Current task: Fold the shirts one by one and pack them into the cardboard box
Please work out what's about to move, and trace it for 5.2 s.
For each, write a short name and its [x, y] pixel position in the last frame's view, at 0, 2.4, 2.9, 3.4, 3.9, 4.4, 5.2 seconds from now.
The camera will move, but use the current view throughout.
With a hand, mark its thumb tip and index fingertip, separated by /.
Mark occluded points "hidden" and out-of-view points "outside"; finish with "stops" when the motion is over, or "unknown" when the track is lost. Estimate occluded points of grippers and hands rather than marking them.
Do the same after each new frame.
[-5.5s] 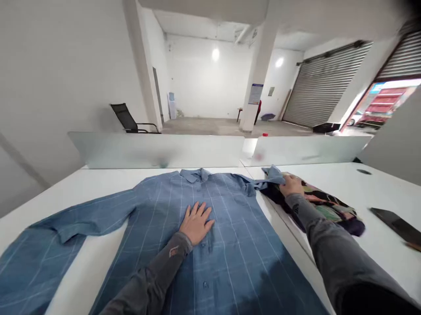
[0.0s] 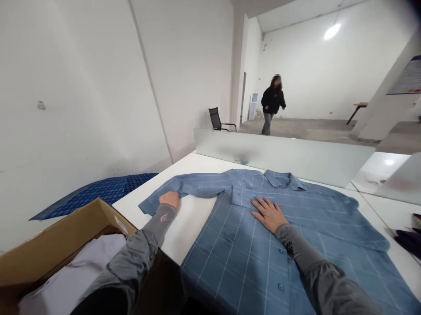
blue checked shirt: [276, 241] [270, 241] [272, 237] [275, 240] [272, 244] [275, 248] [284, 261]
left hand: [172, 194]/[174, 197] [230, 172]/[231, 171] [240, 195]/[240, 186] [248, 198]/[243, 186] [248, 197]/[244, 187] [237, 219]/[239, 207] outside/[177, 297]

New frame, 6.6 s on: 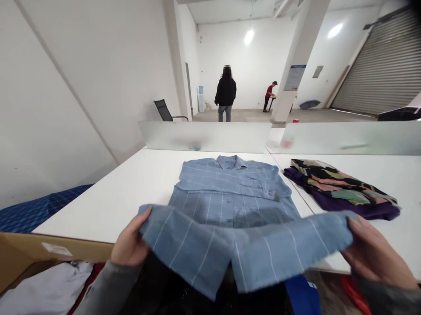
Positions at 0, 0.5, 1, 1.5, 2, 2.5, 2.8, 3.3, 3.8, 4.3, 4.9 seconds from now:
blue checked shirt: [230, 214] [232, 187] [231, 183] [229, 209] [227, 212] [222, 215] [224, 211] [234, 207] [202, 205] [193, 209] [217, 219]
right hand: [344, 223]/[339, 218] [269, 171]/[271, 170] [271, 206]/[258, 195] [261, 218]/[252, 208] [241, 185]/[242, 178] [259, 187]/[259, 180] [274, 186]/[278, 182] [284, 206]/[282, 205] [214, 177]/[208, 173] [195, 185]/[195, 184] [234, 204]/[233, 205]

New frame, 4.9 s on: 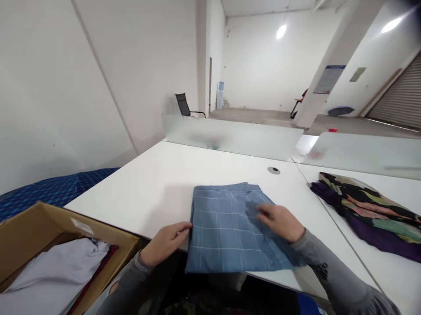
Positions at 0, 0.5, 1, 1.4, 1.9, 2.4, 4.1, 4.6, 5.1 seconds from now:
blue checked shirt: [234, 227] [233, 229] [229, 214] [235, 212] [240, 213] [182, 220] hidden hidden hidden
black floral shirt: [372, 203] [372, 203] [372, 203] [372, 203] [372, 203] [372, 203] [372, 203] [398, 208] [392, 219]
left hand: [188, 231]/[196, 228] [219, 202]/[217, 201] [200, 188]/[197, 182] [221, 231]/[222, 209] [204, 198]/[194, 189] [140, 208]/[142, 196] unknown
right hand: [256, 216]/[254, 216] [242, 211]/[239, 196] [250, 191]/[246, 181] [245, 221]/[242, 205] unknown

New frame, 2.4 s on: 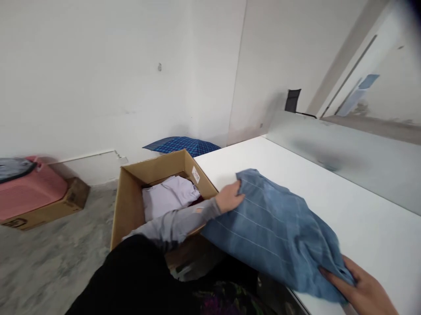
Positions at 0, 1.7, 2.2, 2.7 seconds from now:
right hand: [324, 264]/[321, 256] [343, 274]/[336, 263] unknown

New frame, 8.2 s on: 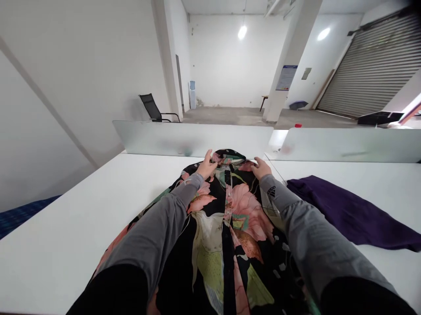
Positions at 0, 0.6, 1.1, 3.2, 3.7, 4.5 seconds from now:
black floral shirt: [224, 232] [221, 232] [225, 243] [251, 253] [248, 260] [219, 230]
left hand: [216, 163]/[214, 152] [186, 194]/[192, 191] [227, 198]/[225, 186] [287, 171]/[282, 170] unknown
right hand: [254, 165]/[253, 160] [284, 195]/[283, 188] [318, 200]/[315, 195] outside outside/[313, 307] [300, 150]/[295, 149]

